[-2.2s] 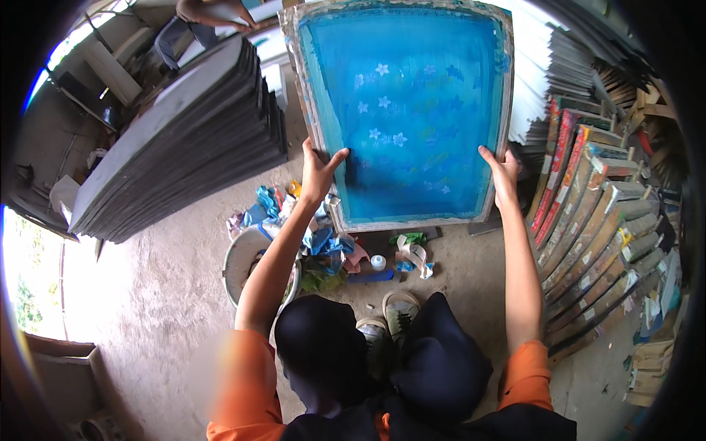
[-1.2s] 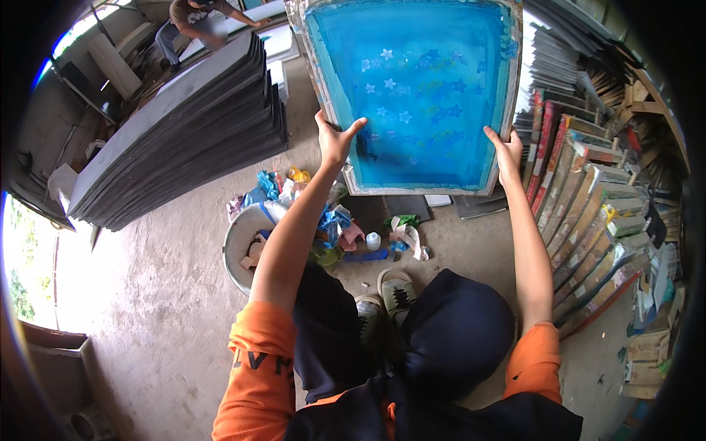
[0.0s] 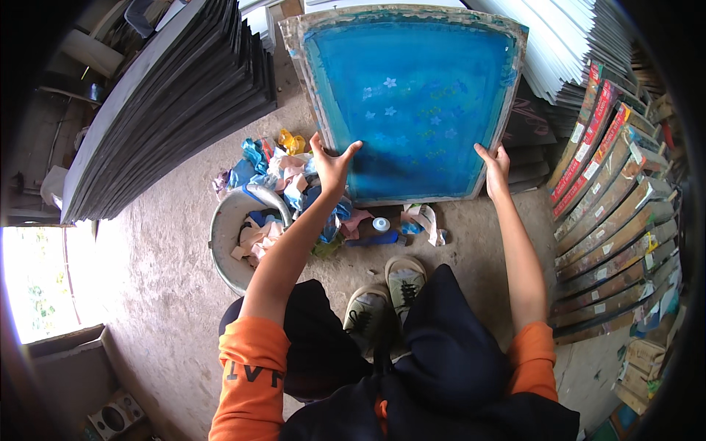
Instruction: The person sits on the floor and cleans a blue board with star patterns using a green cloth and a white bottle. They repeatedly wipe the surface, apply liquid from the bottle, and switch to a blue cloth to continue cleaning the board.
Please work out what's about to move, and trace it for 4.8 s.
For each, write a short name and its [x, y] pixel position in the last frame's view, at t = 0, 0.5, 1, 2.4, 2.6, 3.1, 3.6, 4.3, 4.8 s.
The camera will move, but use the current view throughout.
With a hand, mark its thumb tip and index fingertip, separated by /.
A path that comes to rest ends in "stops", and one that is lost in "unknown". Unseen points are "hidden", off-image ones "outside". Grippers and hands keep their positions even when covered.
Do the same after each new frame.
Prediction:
blue screen-printing frame: [408, 106] [407, 106] [401, 131] stops
small white bottle: [381, 225] [381, 225] [381, 225] [381, 225] [385, 226] [384, 229] [390, 219] stops
pale pink cloth strip: [425, 220] [425, 220] [425, 220] [425, 220] [413, 223] [413, 242] stops
left hand: [361, 141]/[319, 131] [363, 141]/[311, 129] [335, 160]/[295, 107] [381, 242]/[389, 215] [382, 239]/[389, 220] [383, 239]/[385, 221] [392, 230]/[388, 212] [394, 226]/[389, 209] [400, 225]/[394, 207]
right hand: [476, 143]/[482, 136] [470, 139]/[487, 129] [480, 178]/[483, 163] [419, 226]/[423, 213] [417, 225]/[416, 216] [423, 237]/[422, 229] [420, 213]/[423, 204] [435, 221]/[435, 219] [437, 201]/[439, 205]

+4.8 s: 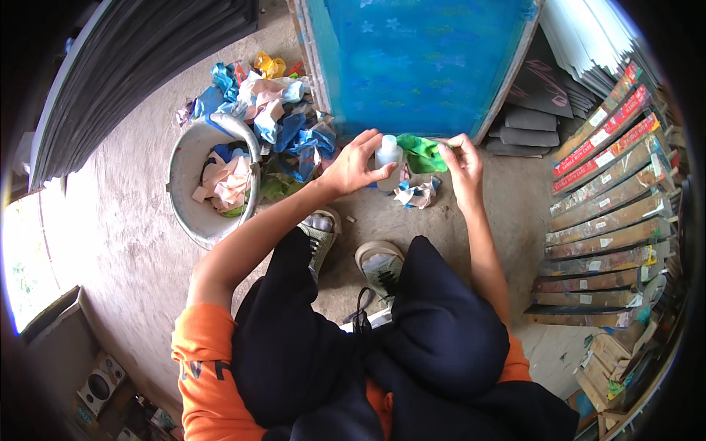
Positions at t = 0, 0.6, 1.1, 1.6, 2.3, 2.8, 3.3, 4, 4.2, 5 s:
small white bottle: [387, 161] [384, 161] [383, 160] [382, 159] [377, 147] [369, 166] stops
green cloth: [421, 153] [394, 146] [404, 147] [413, 148] [429, 146] [420, 163] [404, 108] [376, 92] [377, 92] [346, 88]
left hand: [392, 168]/[385, 147] [394, 175]/[378, 153] [379, 190]/[374, 179] [393, 170]/[375, 151] [389, 162]/[379, 141] [377, 175]/[378, 156] [342, 124]/[338, 118] [333, 90]/[324, 87] [334, 91]/[324, 88] [340, 92]/[326, 91]
right hand: [439, 147]/[442, 152] [410, 144]/[410, 138] [397, 159]/[390, 158] [433, 143]/[425, 140] [452, 142]/[446, 137] [436, 159]/[429, 154] [417, 98]/[419, 93] [390, 87]/[389, 81] [389, 88]/[391, 82] [364, 91]/[358, 89]

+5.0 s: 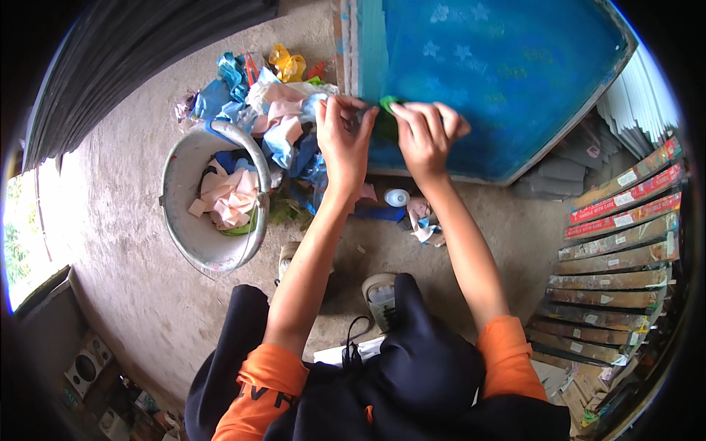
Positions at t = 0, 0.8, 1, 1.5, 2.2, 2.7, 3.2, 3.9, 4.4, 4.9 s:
green cloth: [386, 116] [402, 116] [421, 124] [393, 115] [406, 116] [427, 129] [422, 129] [428, 143] [445, 188] [445, 188]
pale pink cloth strip: [425, 224] [425, 224] [425, 224] [425, 224] [425, 224] [425, 224] [425, 224] [425, 224] [423, 225] [448, 224]
left hand: [375, 115]/[358, 111] [373, 112]/[354, 114] [376, 111]/[350, 115] [375, 110]/[346, 119] [375, 106]/[342, 119] [372, 107]/[340, 118] [380, 113]/[350, 109] [386, 142]/[381, 129] [400, 181]/[404, 176] [449, 195]/[453, 173]
right hand: [402, 117]/[397, 116] [409, 113]/[410, 114] [425, 120]/[427, 121] [411, 116]/[412, 117] [420, 114]/[422, 115] [423, 122]/[425, 124] [439, 123]/[443, 125] [437, 141]/[441, 139] [427, 239]/[437, 218] [468, 214]/[467, 208]

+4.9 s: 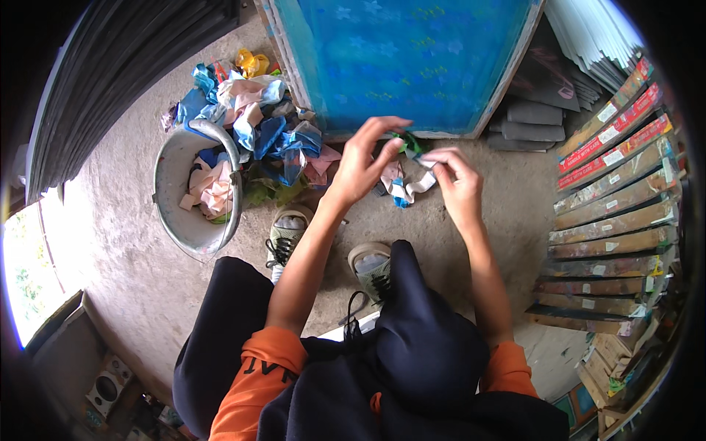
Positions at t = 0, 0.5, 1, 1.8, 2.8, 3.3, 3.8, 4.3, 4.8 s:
pale pink cloth strip: [414, 176] [385, 133] [404, 133] [370, 102] [350, 93] [355, 104] [353, 84] [364, 94] [347, 79]
left hand: [404, 144]/[405, 124] [378, 115]/[376, 113] [366, 127]/[362, 123] [328, 103]/[326, 97] [312, 82]/[309, 82] [316, 81]/[310, 82] [320, 79]/[304, 89] [321, 81]/[296, 93] [323, 79]/[298, 94]
right hand: [435, 165]/[430, 158] [402, 129]/[400, 114] [427, 112]/[425, 100] [381, 81]/[389, 78] [362, 82]/[355, 79] [366, 89]/[361, 88] [367, 78]/[366, 80] [376, 78]/[377, 77] [360, 81]/[359, 81]

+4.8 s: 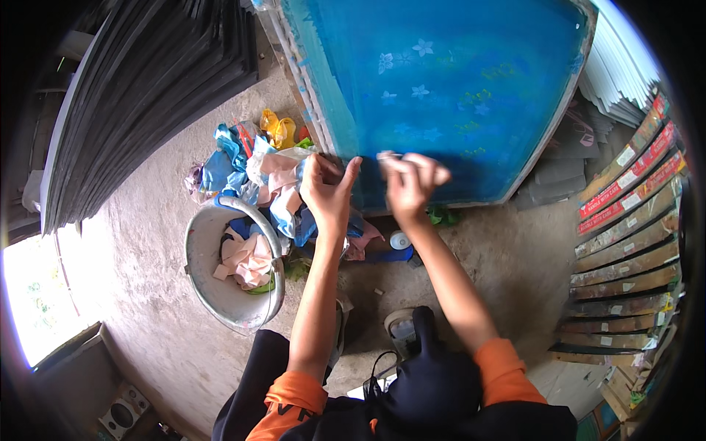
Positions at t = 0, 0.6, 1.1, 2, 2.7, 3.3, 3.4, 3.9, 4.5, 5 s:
pale pink cloth strip: [386, 165] [391, 182] [392, 185] [384, 161] [400, 183] [408, 182] [405, 176] [464, 203] [403, 364] [389, 264]
left hand: [357, 158]/[332, 176] [355, 158]/[330, 178] [359, 158]/[332, 177] [362, 157]/[334, 174] [357, 160]/[331, 177] [366, 162]/[336, 171] [366, 163]/[337, 171] [371, 173]/[365, 159] [446, 426]/[430, 323] [377, 321]/[367, 291]
right hand: [394, 158]/[394, 160] [392, 161]/[387, 160] [391, 163]/[388, 164] [389, 159]/[389, 161] [408, 160]/[407, 160] [417, 154]/[417, 155] [407, 156]/[407, 160] [494, 172]/[495, 172] outside [457, 245]/[453, 227]

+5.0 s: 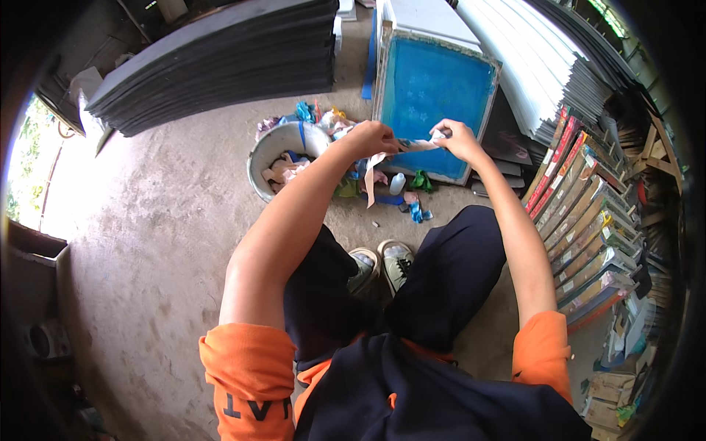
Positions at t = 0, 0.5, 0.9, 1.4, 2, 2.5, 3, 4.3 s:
pale pink cloth strip: [399, 148] [432, 173] [409, 210] [389, 210] stops
blue cloth: hidden hidden hidden hidden hidden [297, 169] [295, 138] [297, 100]
left hand: [396, 150]/[391, 145] [414, 168]/[406, 163] [403, 205]/[406, 195] [320, 169]/[318, 161] [286, 169]/[286, 163] [297, 186]/[297, 176] [285, 155]/[283, 154] [291, 97]/[282, 102]
right hand: [430, 140]/[428, 133] [463, 187]/[461, 183] [431, 213]/[431, 204] [382, 157]/[381, 148] [310, 157]/[308, 156] [304, 165]/[302, 165] [300, 132]/[294, 119] [316, 86]/[314, 77]

